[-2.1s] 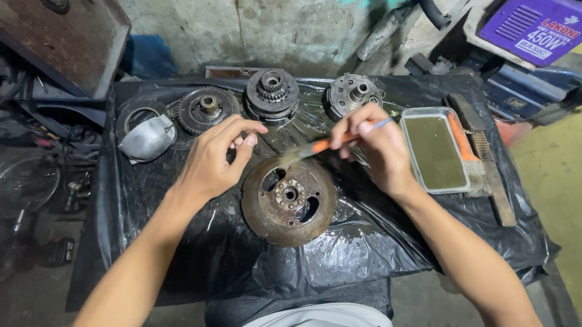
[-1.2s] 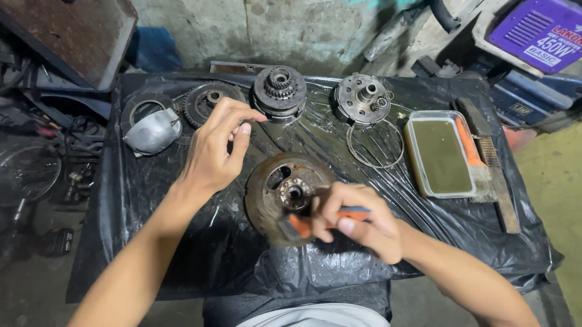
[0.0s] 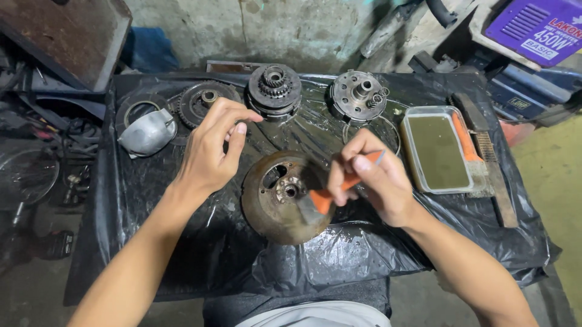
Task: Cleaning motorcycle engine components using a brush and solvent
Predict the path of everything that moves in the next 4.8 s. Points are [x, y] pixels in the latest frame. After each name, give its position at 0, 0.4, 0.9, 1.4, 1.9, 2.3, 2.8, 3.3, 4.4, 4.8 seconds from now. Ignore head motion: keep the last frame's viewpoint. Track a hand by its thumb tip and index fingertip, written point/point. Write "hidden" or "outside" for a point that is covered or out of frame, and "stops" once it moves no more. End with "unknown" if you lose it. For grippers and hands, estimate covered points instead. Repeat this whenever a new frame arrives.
orange-handled paintbrush: [327, 194] [292, 206] [352, 208] [362, 180] [323, 201] [362, 142] [343, 150] [335, 149] [333, 133] [358, 154]
right hand: [362, 161]/[351, 170] [322, 194]/[313, 199] [370, 181]/[367, 193] [373, 143]/[363, 148] [346, 161]/[318, 155] [404, 99]/[394, 98] [365, 116]/[369, 110] [358, 116]/[359, 107] [359, 114]/[363, 102] [375, 118]/[381, 116]

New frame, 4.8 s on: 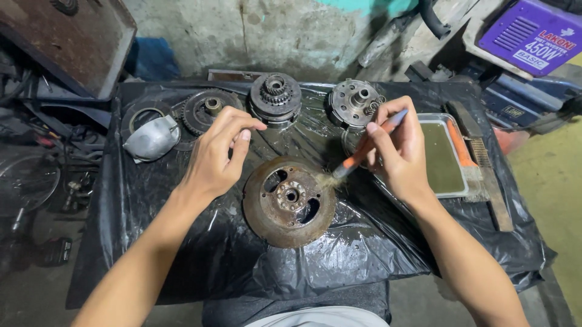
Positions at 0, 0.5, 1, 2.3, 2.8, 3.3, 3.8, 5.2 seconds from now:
orange-handled paintbrush: [356, 158] [345, 181] [311, 147] [318, 141] [359, 151] [354, 136] [351, 144] [357, 153]
right hand: [372, 124]/[378, 122] [343, 145]/[346, 142] [336, 135]/[340, 131] [340, 127]/[345, 123] [374, 119]/[381, 116] [381, 110]/[389, 106] [373, 121]/[379, 117] [376, 121]/[386, 120]

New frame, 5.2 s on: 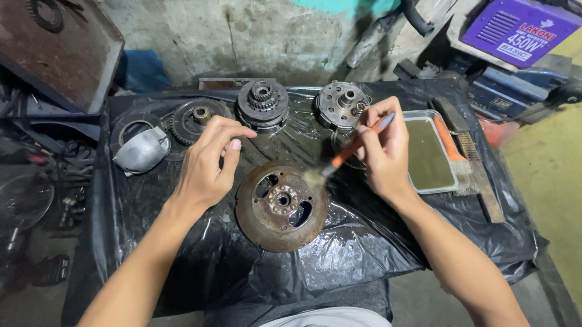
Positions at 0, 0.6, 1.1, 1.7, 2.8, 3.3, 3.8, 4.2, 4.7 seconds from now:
orange-handled paintbrush: [345, 154] [347, 152] [294, 153] [343, 148] [340, 192] [294, 168] [279, 226] [324, 205] [345, 174]
right hand: [361, 122]/[371, 120] [361, 116]/[369, 112] [314, 148]/[319, 144] [363, 118]/[375, 118] [331, 162]/[334, 158] [305, 183]/[302, 184] [299, 235]/[294, 236] [324, 189]/[320, 191] [338, 154]/[334, 153]

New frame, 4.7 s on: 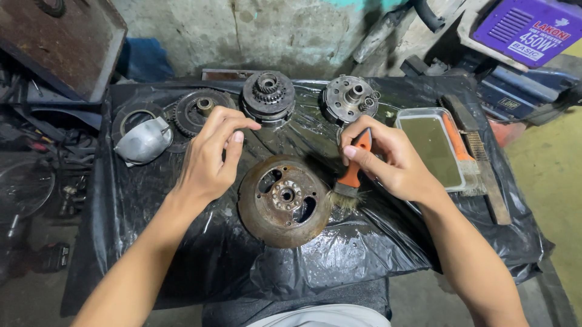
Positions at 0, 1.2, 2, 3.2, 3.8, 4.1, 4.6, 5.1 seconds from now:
orange-handled paintbrush: [352, 172] [332, 144] [293, 218] [287, 176] [299, 222] [341, 201] [317, 160] [277, 202]
right hand: [345, 150]/[341, 149] [355, 130]/[351, 129] [316, 209]/[312, 215] [306, 191]/[294, 199] [313, 214]/[304, 206] [348, 179]/[335, 163] [337, 167]/[327, 168] [302, 223]/[284, 230]

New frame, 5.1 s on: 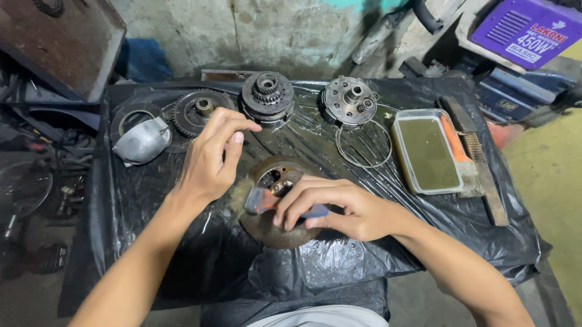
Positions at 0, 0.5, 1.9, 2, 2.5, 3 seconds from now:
orange-handled paintbrush: [276, 203] [309, 221] [271, 206] [280, 215] [343, 194] [310, 162]
right hand: [300, 224]/[282, 231] [324, 218]/[317, 205] [298, 208]/[293, 208] [296, 217]/[302, 206] [341, 174]/[338, 155] [324, 173]/[322, 177]

